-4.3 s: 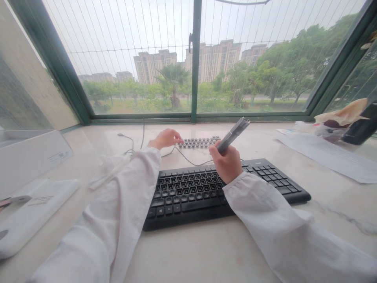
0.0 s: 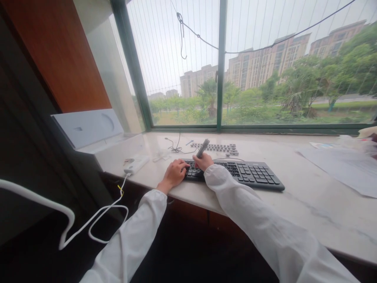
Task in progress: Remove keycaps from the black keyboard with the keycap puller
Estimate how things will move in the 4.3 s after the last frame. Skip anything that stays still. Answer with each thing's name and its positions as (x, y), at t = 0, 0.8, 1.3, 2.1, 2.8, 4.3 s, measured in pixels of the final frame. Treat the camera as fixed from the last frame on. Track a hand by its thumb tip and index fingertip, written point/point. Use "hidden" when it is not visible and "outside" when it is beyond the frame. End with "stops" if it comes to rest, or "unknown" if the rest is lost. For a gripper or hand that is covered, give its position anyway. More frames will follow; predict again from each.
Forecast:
gray pen-shaped keycap puller: (202, 149) (194, 152) (192, 152) (193, 152) (196, 153) (196, 155)
right hand: (194, 157)/(196, 166) (190, 161)/(191, 164) (188, 161)/(189, 163) (186, 163)/(190, 168) (191, 168)/(191, 166) (187, 159)/(190, 161)

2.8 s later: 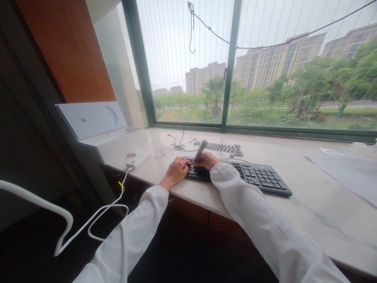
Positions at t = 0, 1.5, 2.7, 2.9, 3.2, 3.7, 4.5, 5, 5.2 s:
gray pen-shaped keycap puller: (200, 152) (200, 154) (197, 152) (194, 152) (191, 151) (190, 152) (199, 149) stops
right hand: (194, 167)/(194, 165) (191, 158)/(193, 159) (191, 159)/(194, 163) (191, 160)/(192, 161) (189, 160)/(192, 160) (188, 159)/(190, 158) (194, 157)/(195, 161) stops

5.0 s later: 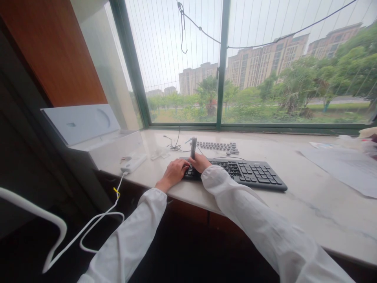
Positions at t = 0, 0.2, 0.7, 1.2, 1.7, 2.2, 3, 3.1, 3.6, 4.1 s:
right hand: (190, 159)/(190, 161) (190, 159)/(191, 163) (187, 161)/(189, 162) (190, 164)/(190, 165) (191, 168)/(191, 165) (189, 168)/(192, 166) (185, 160)/(189, 160) stops

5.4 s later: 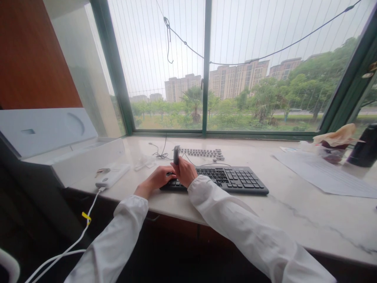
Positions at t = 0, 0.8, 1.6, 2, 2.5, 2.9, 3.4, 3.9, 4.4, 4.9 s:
gray pen-shaped keycap puller: (176, 156) (186, 157) (184, 157) (178, 159) (183, 159) (183, 160) (179, 159) stops
right hand: (173, 162)/(176, 162) (182, 165)/(182, 172) (179, 166)/(180, 172) (176, 172)/(177, 170) (179, 177)/(180, 171) (179, 178)/(180, 170) (177, 178)/(179, 171) (177, 176)/(179, 171) (177, 175)/(177, 170) (174, 171)/(176, 170)

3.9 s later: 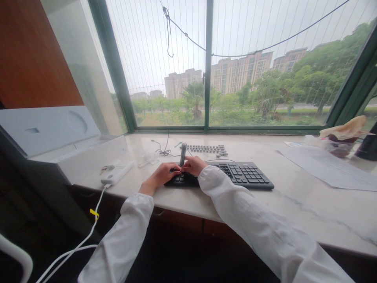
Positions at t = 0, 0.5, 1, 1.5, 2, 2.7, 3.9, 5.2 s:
gray pen-shaped keycap puller: (183, 156) (183, 157) (181, 155) (184, 158) (185, 159) (185, 158) (188, 155) (191, 154)
right hand: (181, 172)/(182, 167) (181, 171)/(180, 166) (178, 167)/(180, 166) (181, 166)/(181, 165) (181, 166)/(181, 166) (180, 167)/(181, 168) (182, 165)/(185, 172) (185, 163)/(188, 171)

